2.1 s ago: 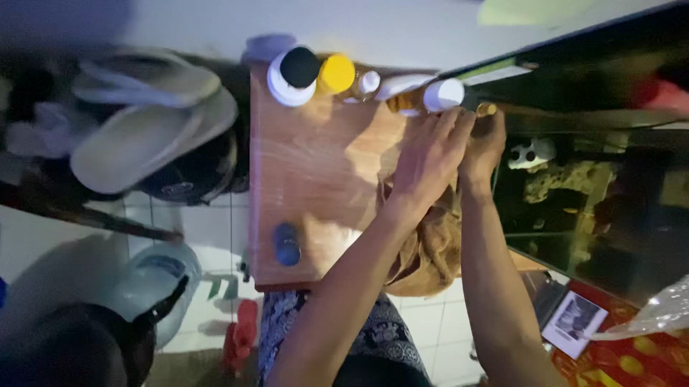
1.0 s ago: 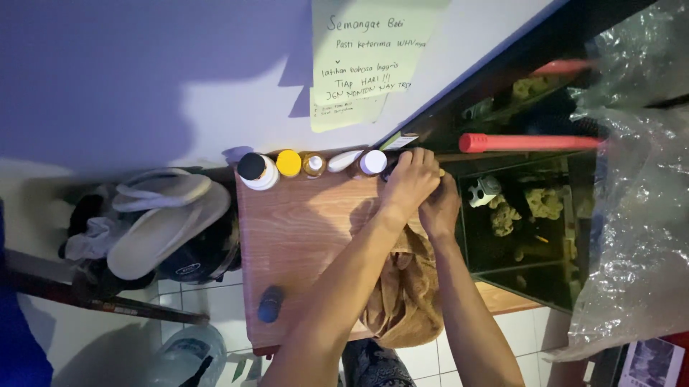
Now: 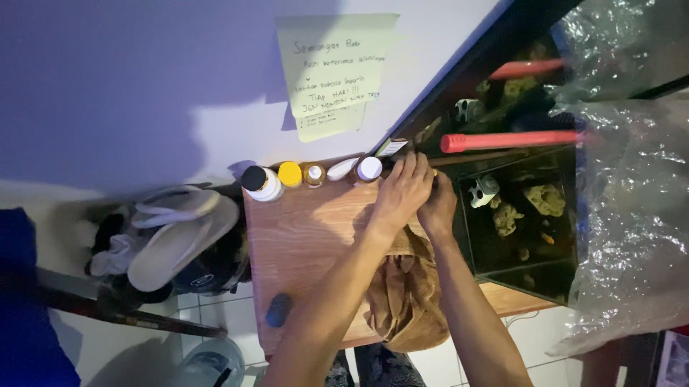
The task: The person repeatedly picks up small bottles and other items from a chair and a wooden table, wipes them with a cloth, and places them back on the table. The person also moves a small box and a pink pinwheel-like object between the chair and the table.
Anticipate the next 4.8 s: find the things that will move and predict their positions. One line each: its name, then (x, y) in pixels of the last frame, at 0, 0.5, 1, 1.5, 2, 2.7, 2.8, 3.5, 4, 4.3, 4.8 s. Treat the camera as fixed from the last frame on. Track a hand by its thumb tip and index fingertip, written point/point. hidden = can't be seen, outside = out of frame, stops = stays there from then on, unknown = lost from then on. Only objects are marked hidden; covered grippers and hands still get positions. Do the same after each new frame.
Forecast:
brown cloth: (407, 292) (407, 292) (407, 292) (407, 292) (407, 292) (407, 292) (407, 292) (434, 296) (434, 347) (397, 280) (396, 282)
dark bottle with gold cap: (434, 175) (404, 162) (399, 163) (401, 160) (395, 158) stops
left hand: (418, 181)/(421, 165) (395, 200)/(388, 189) (400, 199)/(392, 179) (399, 170)/(398, 149) (392, 166)/(393, 160) (385, 164)/(388, 166) (384, 168)/(387, 162) (436, 353)/(439, 345) outside outside outside
right hand: (415, 185)/(428, 172) (401, 172)/(412, 156) (400, 171)/(408, 154) (403, 169)/(413, 152) (404, 167)/(412, 149) (401, 177)/(411, 150) (410, 190)/(419, 164) (471, 348)/(474, 324) outside outside outside

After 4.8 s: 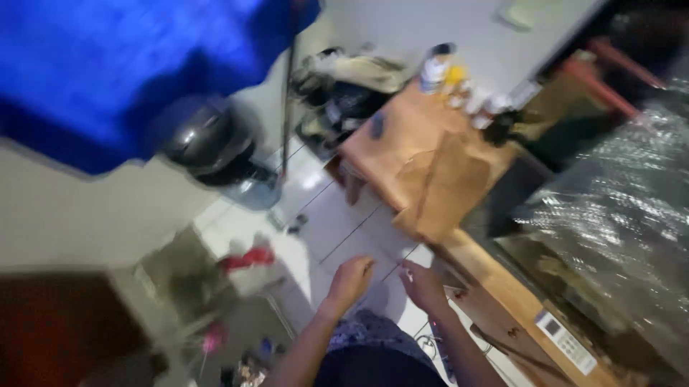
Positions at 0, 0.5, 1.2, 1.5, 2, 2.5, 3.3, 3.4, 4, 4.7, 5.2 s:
small clear round container: hidden outside outside outside outside outside (413, 264) (421, 248) (519, 107) (538, 105) (532, 117)
left hand: (372, 268)/(374, 261) outside outside outside outside outside (415, 277)/(411, 262) (423, 262)/(418, 248) (507, 119)/(514, 108) (529, 109)/(541, 110) (471, 158)/(483, 146)
right hand: (400, 275)/(401, 263) (329, 365)/(320, 348) outside (306, 380)/(305, 375) (322, 381)/(320, 377) outside/(291, 369) (412, 277)/(419, 261) (422, 265)/(427, 249) (482, 152)/(509, 147) (481, 163)/(497, 164) (457, 186)/(475, 177)

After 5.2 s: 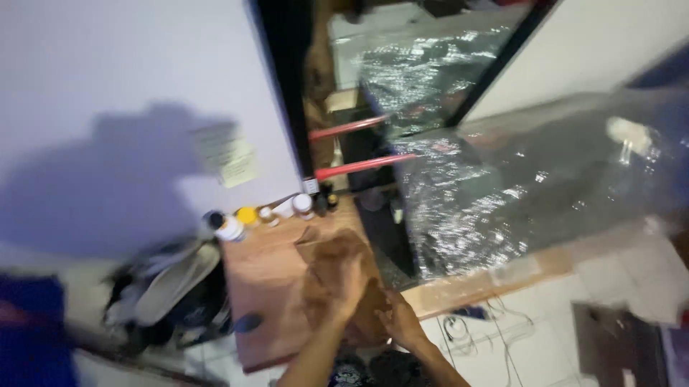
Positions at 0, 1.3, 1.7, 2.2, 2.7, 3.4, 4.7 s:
left hand: (364, 266)/(362, 249) outside outside outside outside outside outside
right hand: (379, 312)/(382, 287) outside outside outside outside outside outside

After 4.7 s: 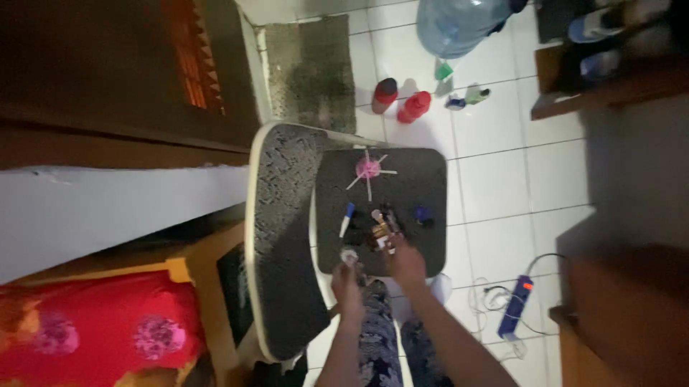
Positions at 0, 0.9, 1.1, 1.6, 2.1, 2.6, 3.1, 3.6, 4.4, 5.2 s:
silver wristwatch: (349, 257) (366, 268) (437, 287) outside outside outside outside outside outside outside
rose-gold wristwatch: (378, 216) (430, 224) (524, 299) outside outside outside outside outside outside outside
left hand: (348, 263)/(353, 262) (362, 270)/(368, 273) (427, 289)/(429, 283) outside/(680, 344) outside outside outside outside outside outside
right hand: (386, 250)/(390, 243) (437, 240)/(447, 236) (529, 298)/(529, 294) outside outside outside outside outside outside outside

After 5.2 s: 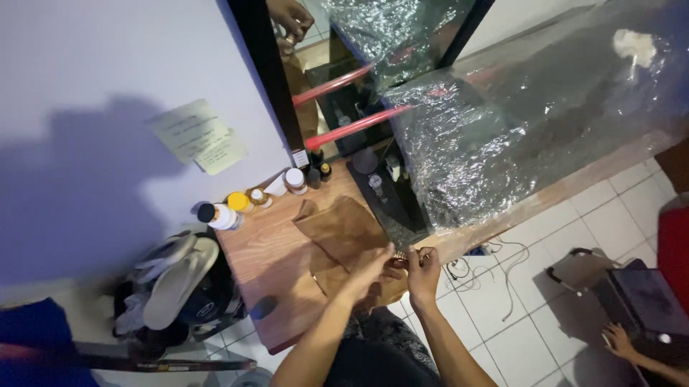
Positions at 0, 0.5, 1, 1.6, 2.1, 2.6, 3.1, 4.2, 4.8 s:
rose-gold wristwatch: (399, 258) (382, 246) (384, 231) (401, 220) (404, 222) (404, 218) (402, 216) stops
left hand: (389, 246)/(396, 254) (383, 243)/(379, 239) (389, 233)/(382, 229) (397, 212)/(386, 215) (392, 193)/(383, 191) (397, 209)/(392, 208) (391, 195)/(385, 194) (390, 193)/(387, 190) (386, 200)/(382, 196)
right hand: (412, 248)/(416, 256) (398, 263)/(403, 251) (397, 248)/(401, 239) (406, 231)/(409, 226) (406, 230)/(412, 227) (407, 226)/(413, 224) (403, 223)/(409, 220) stops

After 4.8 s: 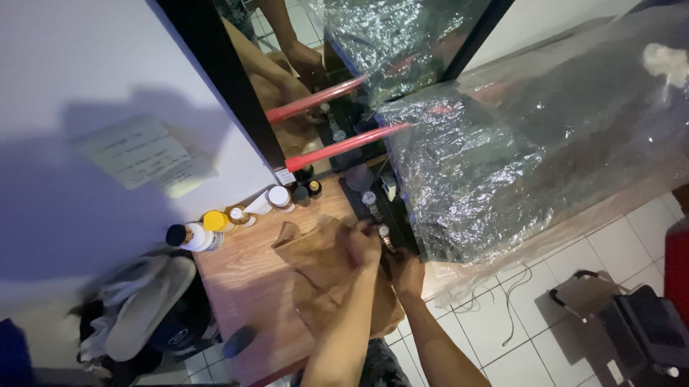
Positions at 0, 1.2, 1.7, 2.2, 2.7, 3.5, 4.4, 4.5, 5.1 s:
brown cloth: (326, 271) (324, 266) (331, 283) (335, 292) (335, 292) (335, 292) (335, 292) (335, 292) hidden
rose-gold wristwatch: (384, 233) (373, 225) (373, 225) (373, 225) (373, 225) (373, 225) hidden hidden hidden
left hand: (375, 227)/(371, 222) (340, 325)/(323, 283) (323, 329)/(302, 301) outside outside outside outside outside outside
right hand: (389, 256)/(395, 253) (356, 315)/(371, 296) (373, 323)/(375, 305) outside outside outside outside outside outside

